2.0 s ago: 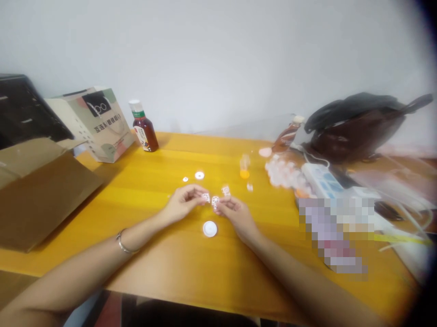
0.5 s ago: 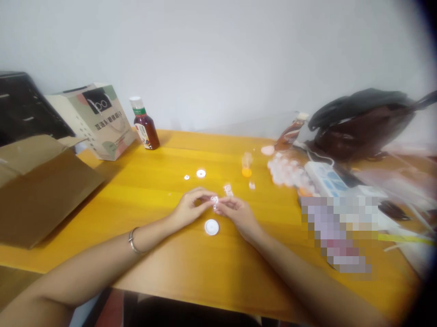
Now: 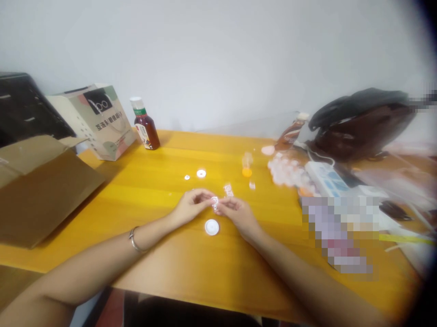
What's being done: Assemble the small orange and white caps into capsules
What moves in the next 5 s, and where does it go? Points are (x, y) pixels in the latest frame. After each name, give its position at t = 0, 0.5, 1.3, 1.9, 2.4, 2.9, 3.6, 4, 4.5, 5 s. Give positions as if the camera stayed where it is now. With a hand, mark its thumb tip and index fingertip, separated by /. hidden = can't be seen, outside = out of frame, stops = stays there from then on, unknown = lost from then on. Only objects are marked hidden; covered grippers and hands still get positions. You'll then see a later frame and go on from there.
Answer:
small white plastic insert: (228, 187) (228, 187) (228, 187) hidden hidden (204, 194) (212, 202) hidden hidden hidden
left hand: (215, 201)/(215, 198) (215, 201)/(213, 201) (212, 203)/(213, 199) (232, 188)/(233, 188) (226, 180)/(230, 178) (204, 195)/(207, 189) (211, 204)/(217, 199) (210, 204)/(218, 201) (211, 205)/(218, 200) (214, 203)/(215, 200)
right hand: (216, 205)/(218, 204) (215, 205)/(217, 205) (215, 208)/(219, 204) (214, 216)/(214, 211) (214, 214)/(215, 209) (217, 208)/(216, 203) (217, 211)/(214, 205) (217, 212)/(214, 207) (216, 207)/(218, 209) (216, 205)/(219, 206)

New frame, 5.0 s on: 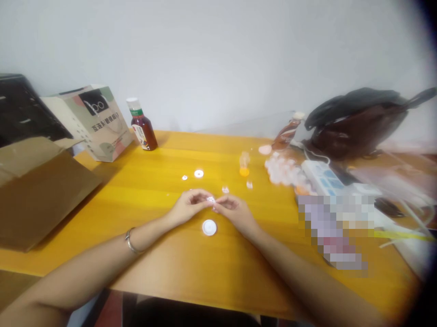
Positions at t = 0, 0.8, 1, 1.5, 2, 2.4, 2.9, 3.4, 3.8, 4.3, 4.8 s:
small white perforated plastic block: (212, 201) (207, 213) (207, 213) (209, 216) (209, 216) (210, 210) (211, 213) (213, 215) (213, 211) (213, 199) (213, 200)
round white and orange capsule base: (209, 227) (210, 221) (210, 220) (210, 220) (210, 219) (211, 212) (212, 216) (213, 218) (213, 213) (214, 204) (215, 206)
clear plastic capsule cover: (244, 162) (244, 162) (244, 162) (244, 162) (244, 162) (244, 162) (244, 162) (244, 160) (230, 166) (204, 186) (211, 197)
left hand: (212, 203)/(213, 199) (208, 215)/(207, 212) (209, 215)/(208, 214) (209, 219)/(210, 220) (209, 218)/(208, 219) (209, 212)/(209, 210) (217, 181)/(221, 174) (242, 166)/(242, 166) (232, 164)/(231, 160) (202, 186)/(202, 179) (211, 200)/(213, 192)
right hand: (214, 204)/(216, 205) (208, 230)/(213, 219) (208, 229)/(214, 219) (208, 229)/(214, 219) (209, 227)/(212, 218) (209, 222)/(209, 209) (214, 227)/(208, 212) (217, 230)/(209, 213) (216, 225)/(211, 209) (214, 211)/(210, 203) (213, 211)/(211, 206)

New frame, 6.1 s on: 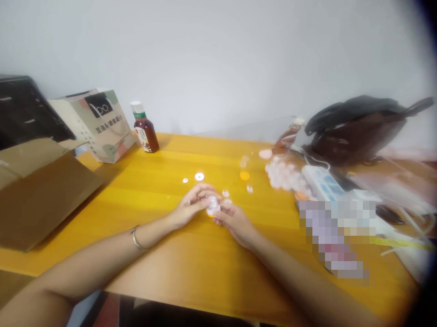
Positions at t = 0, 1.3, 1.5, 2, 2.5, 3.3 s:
left hand: (211, 201)/(213, 192) (212, 204)/(216, 199) (213, 210)/(220, 201) (214, 206)/(220, 204) (215, 205)/(220, 201) (215, 205)/(218, 197)
right hand: (212, 212)/(210, 212) (210, 215)/(213, 219) (214, 212)/(215, 216) (224, 202)/(212, 208) (224, 198)/(215, 205) (217, 206)/(211, 206)

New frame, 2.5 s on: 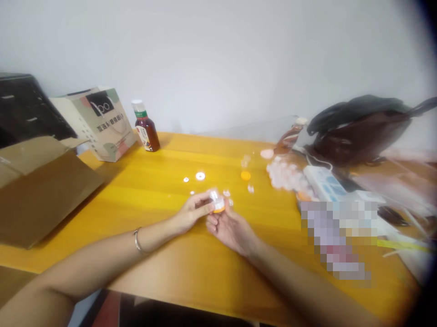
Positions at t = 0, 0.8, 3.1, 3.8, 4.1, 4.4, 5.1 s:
small white disc: (186, 180) (186, 180) (186, 180) (186, 179) (207, 212) (207, 217) (207, 217)
white round cap with center hole: (200, 176) (200, 176) (200, 176) (200, 176) (200, 176) (200, 176) (209, 198)
left hand: (216, 205)/(221, 200) (216, 204)/(218, 197) (225, 261)/(238, 243) (188, 178)/(188, 179) (205, 210)/(207, 210) (206, 206)/(207, 202) (210, 201)/(212, 193)
right hand: (225, 198)/(216, 205) (218, 205)/(212, 206) unknown

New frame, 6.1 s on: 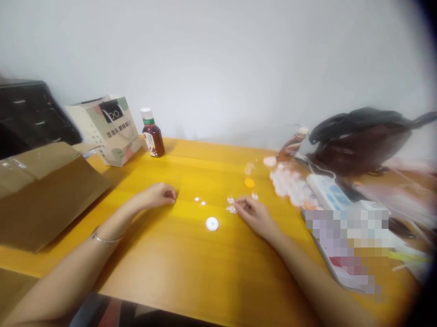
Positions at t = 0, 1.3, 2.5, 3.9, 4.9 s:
left hand: (174, 202)/(174, 202) (213, 221)/(215, 219) (213, 223)/(216, 222) (209, 221)/(217, 218) (208, 227)/(214, 222)
right hand: (236, 205)/(235, 206) (216, 220)/(216, 224) (215, 229)/(214, 221) (219, 222)/(214, 217) (218, 222)/(214, 223)

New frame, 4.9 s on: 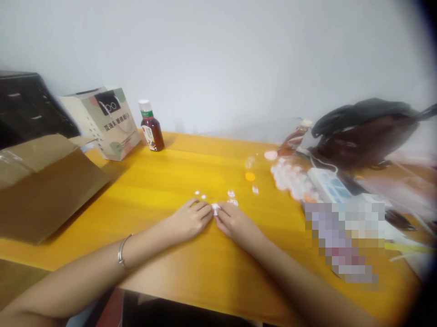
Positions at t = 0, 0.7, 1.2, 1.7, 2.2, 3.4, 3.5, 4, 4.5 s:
white round cap with center hole: (215, 210) (214, 211) (214, 211) (212, 214) (211, 217) stops
tiny white round piece: (197, 193) (197, 193) (201, 199) (205, 206) (210, 214) hidden hidden hidden hidden
left hand: (208, 220)/(214, 215) (199, 193)/(199, 193) (194, 194)/(196, 196) (209, 210)/(214, 211) (209, 210)/(212, 210) (207, 216)/(213, 218) (207, 216)/(213, 218) (204, 222)/(213, 220) (203, 202)/(207, 197)
right hand: (218, 215)/(214, 216) (217, 217)/(214, 213) (215, 217)/(214, 208) (215, 220)/(212, 212) (215, 222)/(211, 213) stops

